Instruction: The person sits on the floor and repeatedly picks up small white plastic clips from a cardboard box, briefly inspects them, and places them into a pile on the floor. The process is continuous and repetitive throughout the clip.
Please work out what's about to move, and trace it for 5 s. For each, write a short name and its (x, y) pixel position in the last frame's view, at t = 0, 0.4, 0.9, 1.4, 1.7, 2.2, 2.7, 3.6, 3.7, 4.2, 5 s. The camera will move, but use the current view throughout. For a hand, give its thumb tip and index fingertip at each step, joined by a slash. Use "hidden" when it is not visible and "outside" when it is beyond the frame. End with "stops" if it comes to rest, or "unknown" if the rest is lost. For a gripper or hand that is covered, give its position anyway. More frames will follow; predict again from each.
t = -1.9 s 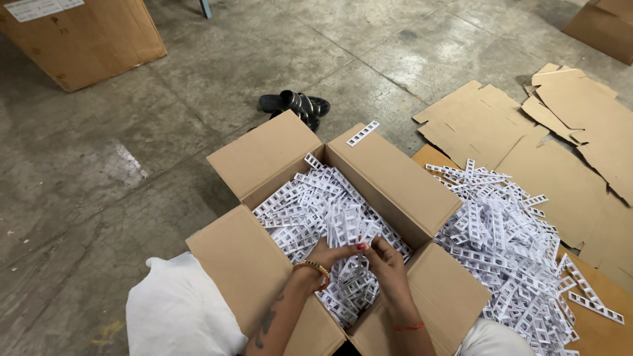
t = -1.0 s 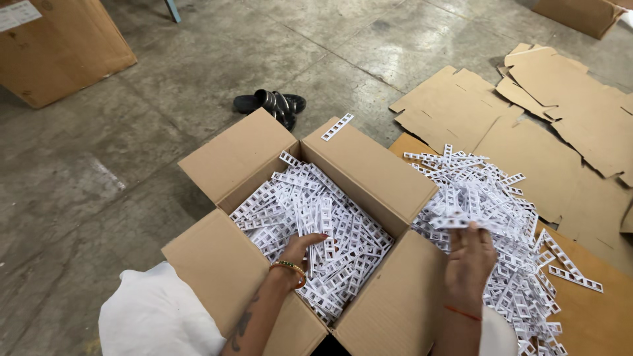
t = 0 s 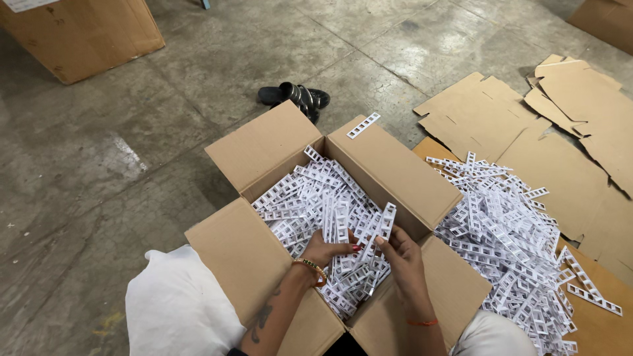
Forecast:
bunch of white plastic clips: (336, 222) (331, 218) (333, 218) (342, 226) (351, 235) (329, 223) (339, 227) (328, 218) stops
white slotted plastic clip: (386, 223) (400, 228) hidden hidden hidden hidden hidden hidden hidden hidden hidden
small bunch of white plastic clips: hidden hidden hidden (395, 225) (385, 232) (406, 232) (408, 231) hidden hidden hidden hidden
small bunch of white plastic clips: hidden hidden hidden hidden hidden hidden hidden (368, 213) (375, 218) (380, 224) (424, 212)
left hand: (352, 247)/(348, 235) (350, 243)/(340, 231) (353, 246)/(345, 233) (353, 247)/(345, 238) (360, 263)/(354, 250) (351, 240)/(329, 233) (358, 254)/(340, 235) (347, 238)/(319, 230) (352, 241)/(335, 229) (347, 234)/(337, 231) (351, 235)/(326, 235)
right hand: (379, 238)/(378, 225) (397, 236)/(398, 224) (469, 241)/(498, 235) (389, 233)/(385, 233) (369, 238)/(370, 238) (387, 233)/(391, 240) (386, 232)/(389, 231) (435, 213)/(438, 203) (375, 233)/(378, 222) (369, 227)/(368, 237) (422, 215)/(426, 218)

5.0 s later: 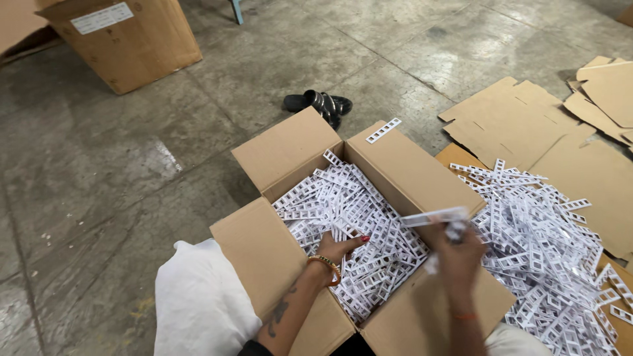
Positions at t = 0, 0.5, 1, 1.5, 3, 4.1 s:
bunch of white plastic clips: (341, 222) (341, 224) (340, 221) (346, 224) (362, 229) (466, 231)
left hand: (365, 239)/(341, 238) (366, 243)/(353, 238) (358, 236)/(361, 231) (358, 238)/(344, 237) (367, 246)/(368, 246) (354, 229)/(366, 231)
right hand: (437, 221)/(441, 225) (484, 233)/(523, 223) (358, 249)/(372, 225) (360, 251)/(376, 225) (375, 232)/(372, 233) (485, 218)/(474, 216)

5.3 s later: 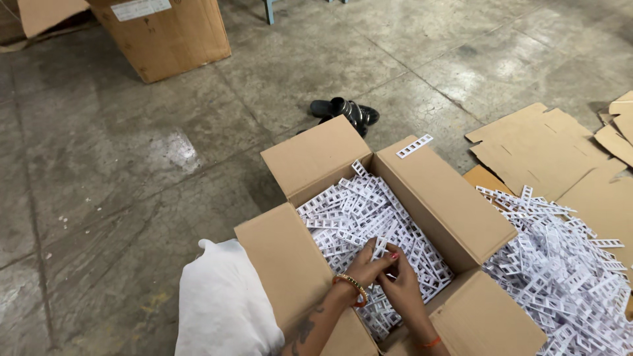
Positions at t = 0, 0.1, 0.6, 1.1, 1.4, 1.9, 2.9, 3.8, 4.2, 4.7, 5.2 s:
white slotted plastic clip: (414, 145) (414, 145) (414, 145) (422, 145) (410, 160) (411, 155) hidden hidden hidden hidden hidden
white slotted plastic clip: (380, 248) (382, 249) (400, 245) (405, 245) (402, 244) (406, 242) (405, 242) (398, 246) (399, 243) (406, 239) (398, 230)
left hand: (393, 256)/(382, 244) (398, 258)/(387, 244) (390, 231)/(392, 243) (415, 161)/(408, 145) (405, 160)/(404, 157) (399, 160)/(399, 157) (359, 253)/(359, 244) (270, 148)/(247, 123) (305, 151)/(290, 138) (380, 247)/(372, 238) (376, 247)/(373, 239)
right hand: (377, 269)/(384, 248) (377, 268)/(387, 247) (397, 266)/(396, 251) (398, 262)/(397, 249) (398, 261)/(394, 246) (400, 262)/(396, 247) (400, 262)/(398, 253) (399, 263)/(395, 253) (398, 261)/(395, 253) (399, 257)/(402, 254) (391, 249)/(394, 249)

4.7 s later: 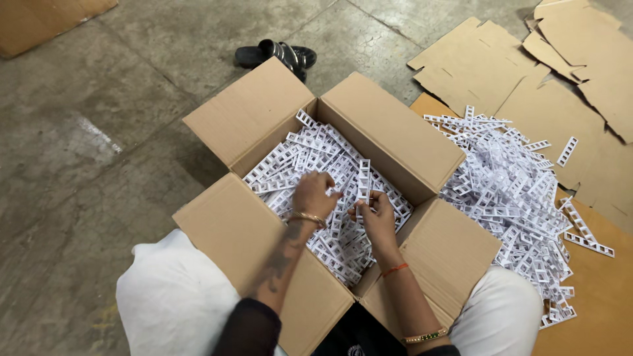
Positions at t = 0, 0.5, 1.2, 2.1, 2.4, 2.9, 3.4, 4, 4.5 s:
white slotted plastic clip: (364, 181) (355, 173) (339, 179) (343, 182) (359, 181) (349, 178) (391, 115) (393, 122) (229, 122)
white slotted plastic clip: hidden (338, 183) (331, 184) (329, 184) (327, 185) (333, 186) (359, 128) (353, 131) (220, 125)
left hand: (340, 195)/(331, 188) (336, 195)/(332, 188) (339, 189)/(334, 184) (340, 192)/(333, 184) (338, 192)/(331, 184) (342, 188)/(338, 180) (360, 131)/(362, 125) (339, 136)/(338, 141) (230, 159)/(240, 143)
right hand: (360, 200)/(363, 196) (351, 194)/(354, 193) (345, 191)/(341, 193) (351, 191)/(347, 192) (360, 189)/(358, 189) (341, 182)/(342, 188) (391, 127)/(382, 127) (409, 136)/(399, 134) (251, 141)/(247, 129)

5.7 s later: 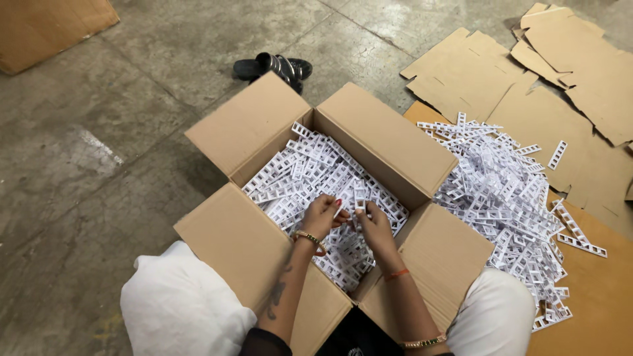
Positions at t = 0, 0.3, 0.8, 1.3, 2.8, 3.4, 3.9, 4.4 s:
white slotted plastic clip: (360, 197) (369, 194) (366, 200) (371, 203) hidden hidden hidden hidden
white slotted plastic clip: (341, 202) (331, 185) (344, 197) (340, 187) (317, 188) (294, 188) (290, 184) (316, 191)
bunch of white plastic clips: hidden hidden hidden hidden hidden (337, 222) (357, 175) (354, 188)
left hand: (338, 202)/(339, 205) (326, 198)/(328, 194) (349, 210)/(345, 204) (336, 199)/(338, 201) (321, 187)/(314, 200) (299, 184)/(305, 191) (305, 178)/(305, 175) (345, 200)/(320, 171)
right hand: (357, 210)/(354, 211) (363, 209)/(360, 202) (357, 209)/(358, 203) (367, 208)/(365, 205) (354, 261)/(325, 223) (363, 224)/(338, 206) (373, 194)/(375, 161) (334, 213)/(344, 208)

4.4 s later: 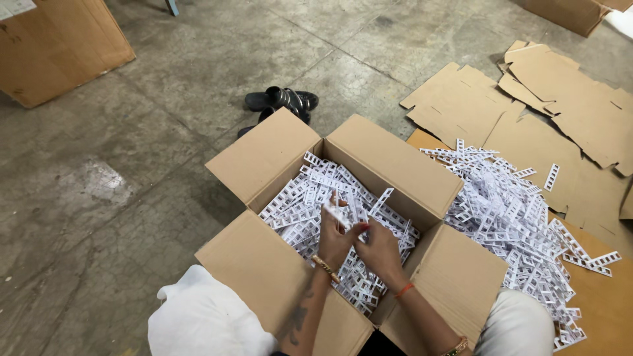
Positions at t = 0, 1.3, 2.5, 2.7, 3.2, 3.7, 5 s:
bunch of white plastic clips: (371, 211) (363, 239) (512, 201) hidden hidden hidden hidden
small bunch of white plastic clips: hidden hidden hidden hidden (365, 229) (364, 232) (456, 192)
white slotted plastic clip: hidden hidden (326, 220) (327, 220) (330, 222) (328, 213) (339, 219)
left hand: (366, 222)/(338, 196) (342, 214)/(340, 206) (342, 221)/(338, 215) (345, 223)/(341, 214) (348, 225)/(347, 221) (339, 221)/(341, 216) (346, 221)/(345, 218)
right hand: (353, 235)/(362, 231) (369, 236)/(372, 233) (510, 212)/(518, 207) (530, 218)/(559, 210) (360, 234)/(362, 225) (361, 246)/(360, 229) (461, 206)/(463, 193)

